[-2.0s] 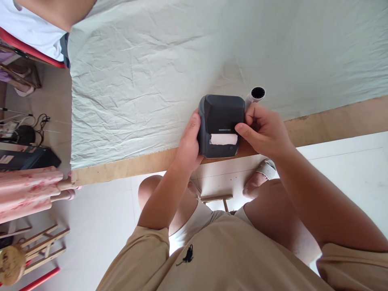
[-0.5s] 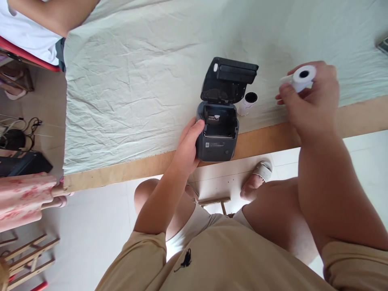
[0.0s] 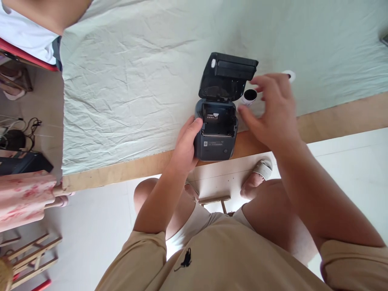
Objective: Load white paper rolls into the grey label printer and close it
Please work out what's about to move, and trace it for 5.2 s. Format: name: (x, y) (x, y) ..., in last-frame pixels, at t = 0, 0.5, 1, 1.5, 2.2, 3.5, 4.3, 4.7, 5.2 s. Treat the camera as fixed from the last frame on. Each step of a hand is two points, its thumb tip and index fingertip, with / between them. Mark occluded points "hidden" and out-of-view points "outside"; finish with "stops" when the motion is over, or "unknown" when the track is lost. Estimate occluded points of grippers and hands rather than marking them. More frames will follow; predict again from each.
white paper roll with wide black core: (247, 100) (257, 99) (218, 113) (218, 128) (218, 128) (218, 128) (226, 126) (259, 93) (245, 101)
left hand: (201, 112)/(210, 118) (200, 112)/(210, 119) (208, 115)/(212, 118) (220, 133)/(206, 106) (215, 123)/(209, 115) (190, 108)/(203, 120) (205, 113)/(211, 121) (203, 111)/(211, 117) (202, 113)/(212, 116)
right hand: (245, 109)/(248, 81) (247, 110)/(251, 80) (227, 115)/(218, 119) (231, 129)/(229, 129) (223, 126)/(217, 103) (227, 117)/(233, 102) (229, 122)/(221, 107) (236, 100)/(248, 93) (267, 93)/(270, 68)

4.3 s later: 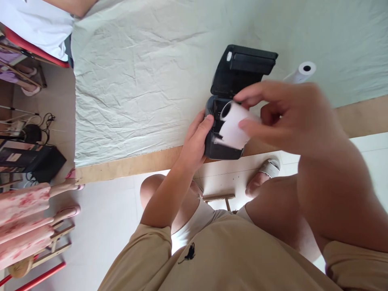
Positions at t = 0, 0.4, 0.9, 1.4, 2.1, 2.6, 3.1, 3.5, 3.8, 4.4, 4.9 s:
white paper roll with wide black core: (238, 122) (275, 87) (259, 95) stops
white paper roll with narrow core: (301, 74) (301, 74) (301, 74) (295, 80) (229, 122) hidden hidden hidden hidden (228, 123) (242, 123)
left hand: (216, 108)/(221, 116) (214, 106)/(221, 112) (213, 108)/(222, 112) (210, 108)/(218, 113) (217, 112)/(220, 108) (232, 137)/(215, 105) (223, 115)/(221, 108) (197, 103)/(212, 117) (203, 104)/(210, 120) (201, 101)/(212, 120) (205, 102)/(211, 124)
right hand: (241, 118)/(232, 102) (247, 95)/(262, 87) (283, 87)/(289, 59) (278, 89)/(287, 58) (236, 124)/(238, 133) (270, 108)/(278, 104) (235, 127)/(261, 129) (234, 132)/(256, 123) (240, 127)/(259, 118) (245, 108)/(241, 110) (253, 123)/(244, 107)

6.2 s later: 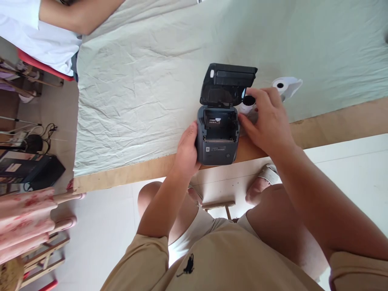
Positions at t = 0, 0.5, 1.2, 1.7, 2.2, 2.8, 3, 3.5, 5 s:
white paper roll with wide black core: (246, 104) (258, 102) (221, 124) (219, 130) (222, 134) hidden hidden hidden (225, 132)
left hand: (195, 115)/(206, 128) (196, 114)/(208, 126) (207, 121)/(213, 124) (217, 134)/(211, 119) (225, 142)/(215, 120) (218, 128)/(213, 119) (217, 128)/(213, 120) (199, 116)/(214, 117) (196, 112)/(214, 118)
right hand: (240, 117)/(241, 93) (245, 117)/(255, 87) (228, 123)/(221, 130) (218, 144)/(217, 146) (251, 125)/(258, 90) (225, 136)/(224, 108) (225, 136)/(223, 109) (226, 135)/(225, 101) (236, 129)/(225, 114)

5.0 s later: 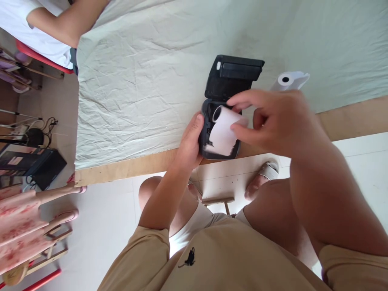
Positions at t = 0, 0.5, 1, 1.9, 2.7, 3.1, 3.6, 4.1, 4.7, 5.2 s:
white paper roll with wide black core: (227, 125) (271, 102) (254, 106) stops
white paper roll with narrow core: (281, 82) (281, 82) (281, 82) (226, 114) (222, 127) hidden hidden hidden (224, 125) (340, 57)
left hand: (198, 105)/(216, 112) (199, 106)/(212, 114) (202, 107)/(212, 113) (211, 112)/(218, 112) (226, 131)/(209, 104) (215, 120)/(210, 111) (212, 117)/(217, 112) (195, 110)/(207, 122) (209, 113)/(217, 120) (208, 112)/(214, 118)
right hand: (238, 123)/(228, 108) (246, 109)/(257, 101) (293, 96)/(287, 74) (230, 114)/(223, 115) (254, 96)/(259, 70) (233, 126)/(257, 142) (227, 130)/(253, 140) (230, 137)/(247, 130) (234, 119)/(231, 116) (323, 59)/(325, 50)

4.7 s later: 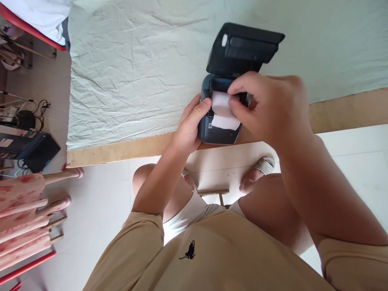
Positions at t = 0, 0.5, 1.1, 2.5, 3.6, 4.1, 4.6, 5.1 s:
white paper roll with wide black core: (257, 85) (257, 85) (257, 85) (259, 94) (225, 103) (225, 112) hidden hidden
white paper roll with narrow core: (224, 106) (356, 33) (299, 64) (296, 68) stops
left hand: (209, 91)/(217, 101) (207, 89)/(214, 99) (205, 89)/(215, 98) (204, 91)/(215, 99) (212, 94)/(217, 97) (227, 119)/(212, 89) (222, 98)/(218, 95) (222, 99)/(219, 99)
right hand: (235, 100)/(232, 97) (334, 35)/(338, 25) (271, 90)/(277, 61) (254, 107)/(251, 80) (233, 106)/(225, 111) (271, 86)/(281, 37) (231, 113)/(234, 77) (226, 107)/(232, 73)

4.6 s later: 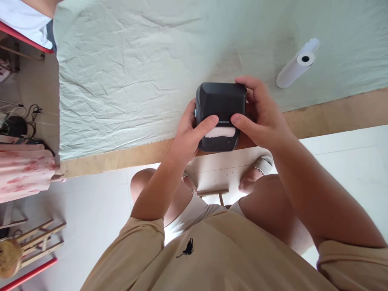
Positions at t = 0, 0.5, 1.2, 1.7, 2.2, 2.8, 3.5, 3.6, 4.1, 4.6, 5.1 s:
grey label printer: (220, 116) (221, 114) (218, 108) (215, 112) (220, 112) (217, 115) (219, 115) (220, 117) (218, 117) (218, 113) (221, 110)
left hand: (218, 108)/(214, 102) (218, 108)/(215, 107) (214, 107)/(213, 102) (195, 91)/(214, 104) (215, 110)/(216, 110) (212, 112)/(215, 104) (214, 102)/(215, 101) (215, 101)/(216, 101) (204, 98)/(216, 99) (190, 99)/(203, 108) (190, 96)/(209, 107)
right hand: (228, 120)/(230, 83) (223, 114)/(228, 79) (222, 110)/(228, 82) unknown

